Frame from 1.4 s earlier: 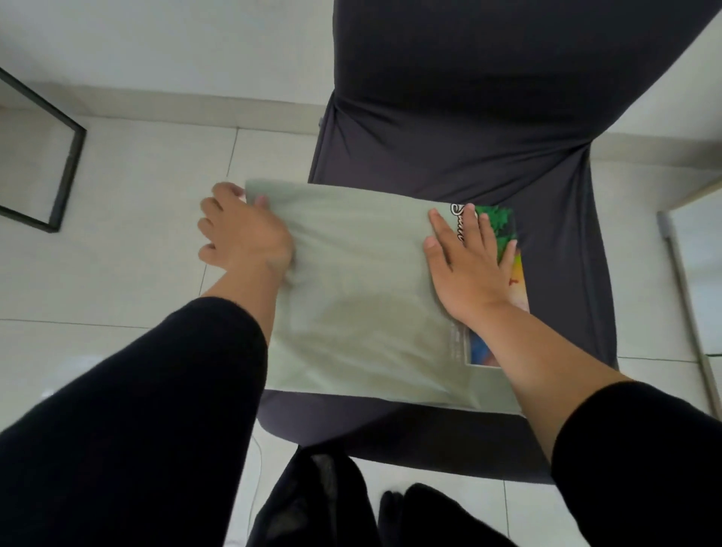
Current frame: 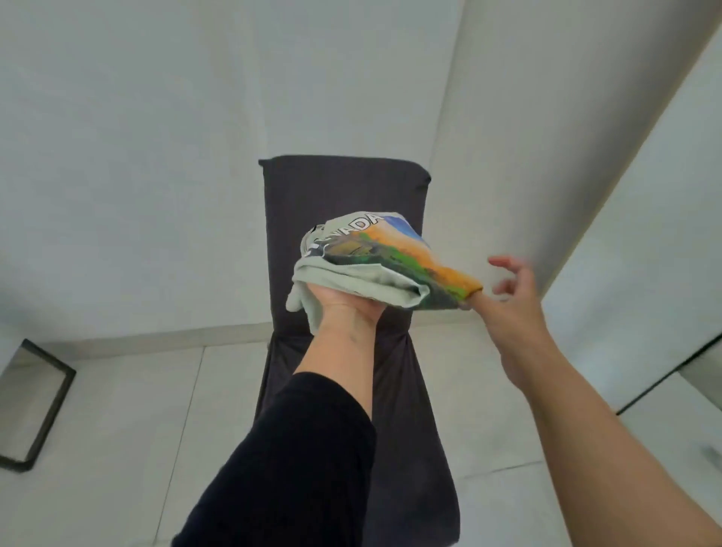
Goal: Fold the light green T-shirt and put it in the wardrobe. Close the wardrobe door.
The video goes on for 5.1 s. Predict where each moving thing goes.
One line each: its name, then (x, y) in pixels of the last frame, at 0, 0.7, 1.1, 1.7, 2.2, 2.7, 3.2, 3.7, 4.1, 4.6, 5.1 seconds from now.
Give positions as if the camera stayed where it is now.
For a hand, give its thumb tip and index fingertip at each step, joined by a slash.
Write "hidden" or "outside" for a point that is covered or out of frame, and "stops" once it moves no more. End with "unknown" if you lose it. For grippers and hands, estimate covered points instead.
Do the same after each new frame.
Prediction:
light green printed T-shirt: (378, 262) outside outside outside outside outside outside outside stops
left hand: (328, 250)/(359, 244) (599, 138)/(665, 113) outside outside outside outside outside outside unknown
right hand: (456, 285)/(476, 262) outside unknown

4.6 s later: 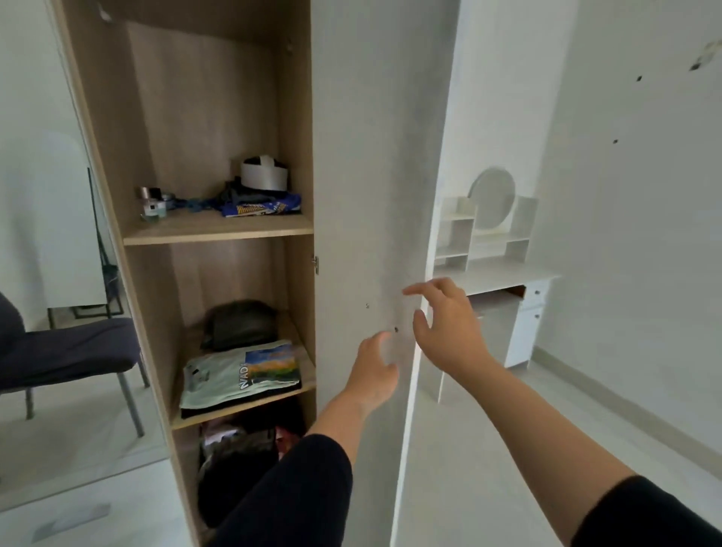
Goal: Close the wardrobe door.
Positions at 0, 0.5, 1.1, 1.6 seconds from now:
white wardrobe door: (375, 259) (366, 270) (267, 256) (238, 243)
left hand: (395, 358)/(391, 329) (404, 356)/(396, 320) (224, 340)/(219, 326) (128, 310)/(131, 290)
right hand: (421, 309)/(406, 287) (422, 315)/(418, 283) (248, 331)/(216, 301) (180, 315)/(145, 271)

